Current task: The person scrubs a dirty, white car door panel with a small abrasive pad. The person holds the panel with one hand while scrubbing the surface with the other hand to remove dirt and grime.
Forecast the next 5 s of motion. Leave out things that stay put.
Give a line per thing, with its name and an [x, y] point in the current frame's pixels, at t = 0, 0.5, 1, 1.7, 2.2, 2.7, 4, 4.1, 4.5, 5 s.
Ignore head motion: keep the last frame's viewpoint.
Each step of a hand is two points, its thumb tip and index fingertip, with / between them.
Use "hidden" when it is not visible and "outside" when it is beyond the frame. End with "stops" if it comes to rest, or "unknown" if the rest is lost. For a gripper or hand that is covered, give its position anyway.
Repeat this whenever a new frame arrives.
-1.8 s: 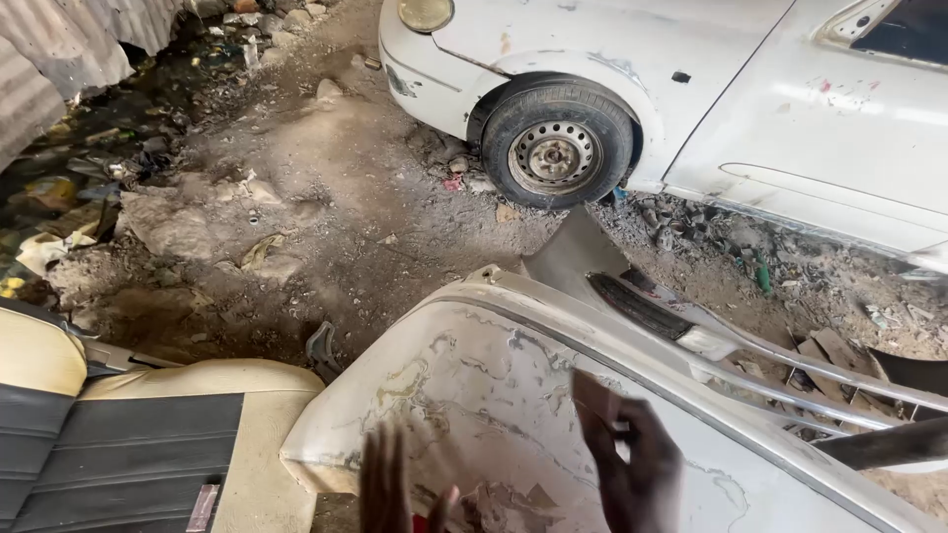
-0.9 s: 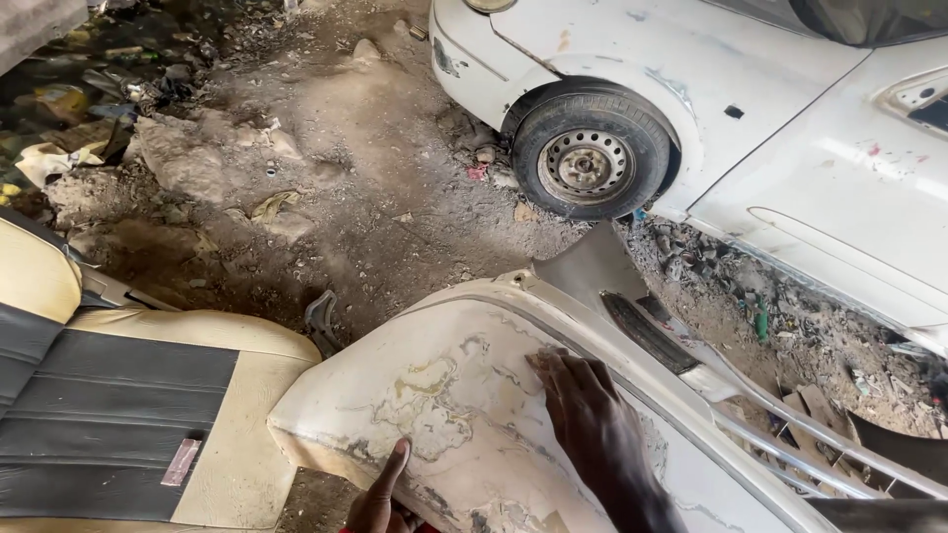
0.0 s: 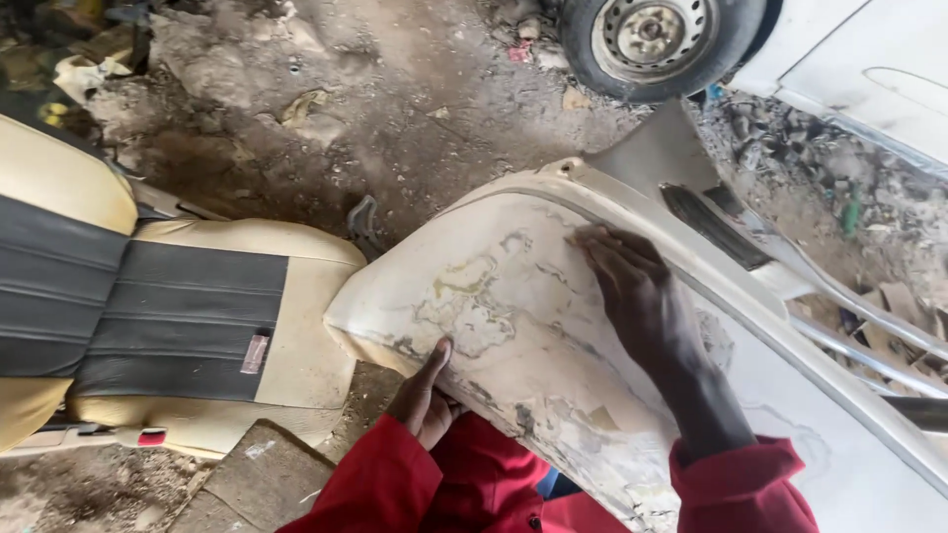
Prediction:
small brown abrasive pad: [585, 235] [587, 246] [590, 247] [604, 287] [594, 268] [582, 249] [588, 251] [601, 273] [573, 229] [579, 234]
right hand: [586, 266]/[579, 238] [590, 278]/[584, 253] [587, 268]/[583, 255] [606, 322]/[599, 293] [596, 307]/[585, 271] [585, 285]/[574, 251] [597, 286]/[579, 252] [616, 308]/[597, 275] [585, 258]/[570, 234] [582, 263]/[575, 238]

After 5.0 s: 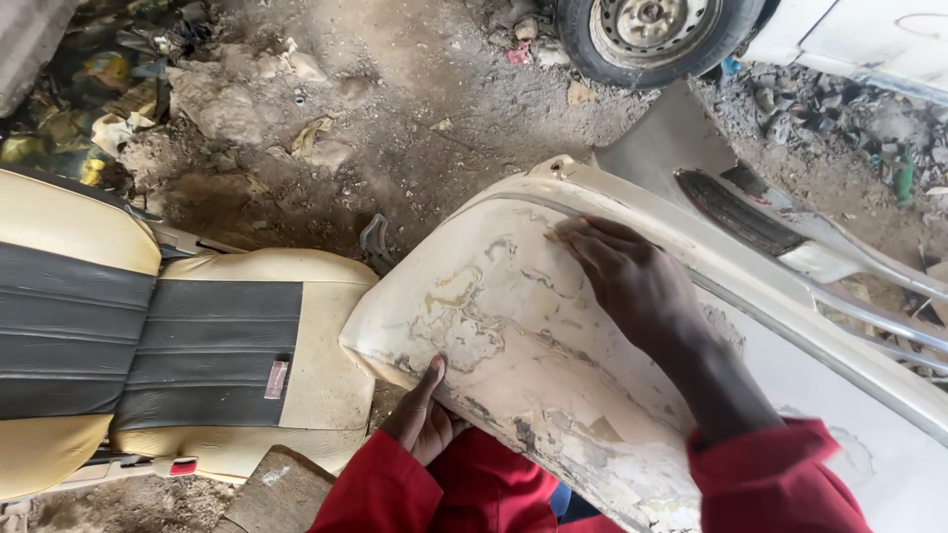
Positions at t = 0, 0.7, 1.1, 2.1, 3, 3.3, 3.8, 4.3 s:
small brown abrasive pad: [564, 231] [568, 229] [611, 283] [559, 223] [572, 234] [621, 272] [620, 259] [574, 225]
right hand: [571, 262]/[561, 235] [582, 260]/[559, 235] [629, 324]/[611, 290] [572, 249]/[549, 224] [586, 264]/[563, 236] [632, 309]/[615, 274] [632, 299]/[613, 261] [592, 256]/[573, 229]

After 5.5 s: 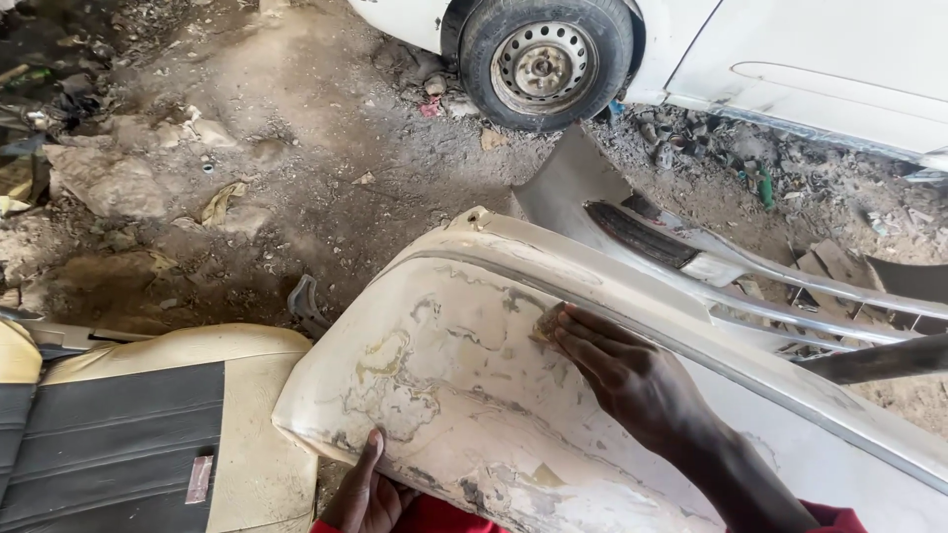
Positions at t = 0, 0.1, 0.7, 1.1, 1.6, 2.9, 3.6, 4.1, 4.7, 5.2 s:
small brown abrasive pad: [548, 323] [536, 316] [550, 322] [470, 271] [549, 319] [524, 305] [503, 291] [509, 291] [553, 329] [513, 302]
left hand: [376, 430]/[389, 417] [377, 432]/[390, 417] [370, 427]/[393, 420] [370, 426]/[367, 415] [408, 428]/[425, 419] [372, 427]/[389, 418] stops
right hand: [572, 357]/[550, 329] [550, 350]/[532, 318] [567, 355]/[544, 326] [481, 286]/[459, 274] [560, 342]/[553, 332] [553, 335]/[519, 310] [541, 321]/[499, 293] [520, 322]/[499, 291] [570, 359]/[543, 329] [545, 325]/[510, 299]

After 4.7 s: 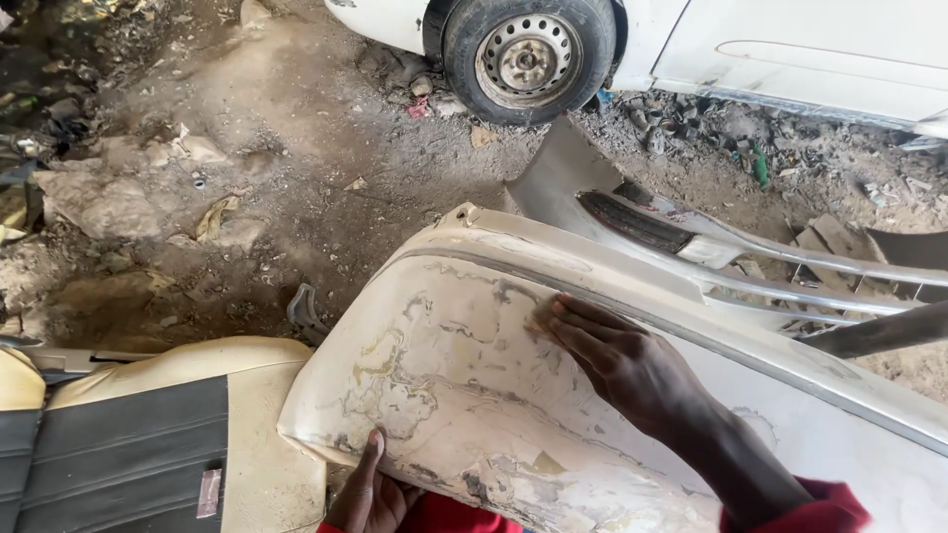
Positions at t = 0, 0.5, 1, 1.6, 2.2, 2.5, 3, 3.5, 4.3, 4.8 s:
small brown abrasive pad: [547, 315] [506, 290] [480, 274] [511, 290] [560, 311] [493, 273] [544, 320] [482, 279] [487, 278] [500, 284]
right hand: [566, 344]/[536, 315] [539, 312]/[502, 288] [496, 301]/[474, 279] [535, 321]/[509, 295] [583, 348]/[556, 318] [504, 299]/[481, 277] [578, 350]/[540, 323] [503, 304]/[479, 283] [508, 303]/[482, 282] [517, 312]/[491, 287]

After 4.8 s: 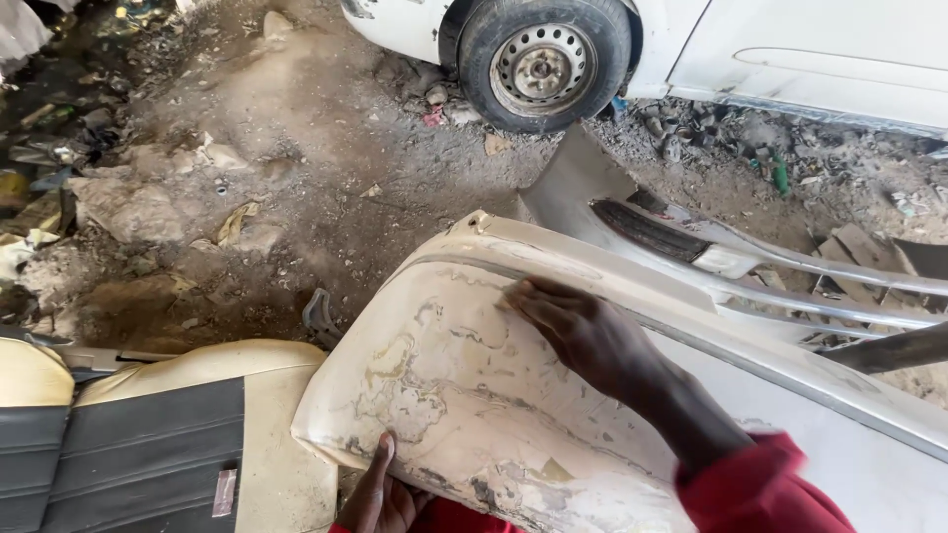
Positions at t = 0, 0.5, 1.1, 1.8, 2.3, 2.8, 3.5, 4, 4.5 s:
small brown abrasive pad: [514, 295] [560, 332] [499, 289] [477, 277] [531, 317] [528, 305] [510, 296] [504, 289] [540, 328]
right hand: [531, 323]/[505, 297] [583, 367]/[553, 334] [514, 316]/[495, 292] [483, 302]/[468, 284] [547, 351]/[524, 317] [545, 338]/[521, 308] [526, 327]/[500, 297] [513, 318]/[494, 290] [586, 357]/[536, 329]

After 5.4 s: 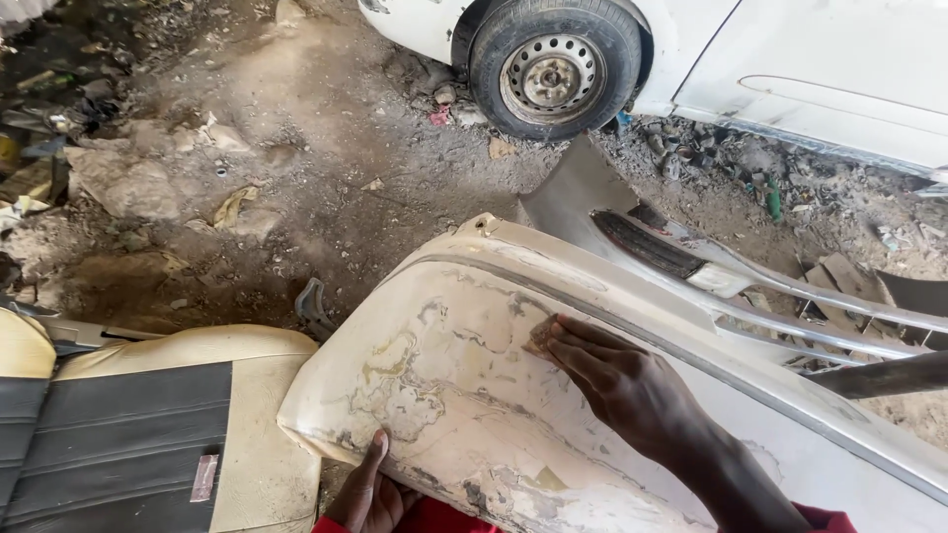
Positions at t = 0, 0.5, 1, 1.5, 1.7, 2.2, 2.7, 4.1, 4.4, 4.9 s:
small brown abrasive pad: [544, 335] [492, 285] [518, 306] [541, 326] [550, 329] [507, 301] [510, 306] [552, 339] [532, 321] [536, 318]
right hand: [567, 367]/[542, 340] [506, 309]/[483, 286] [531, 336]/[510, 310] [558, 359]/[534, 329] [565, 363]/[543, 334] [522, 331]/[500, 304] [521, 336]/[502, 308] [570, 377]/[545, 347] [544, 354]/[525, 322] [552, 349]/[528, 320]

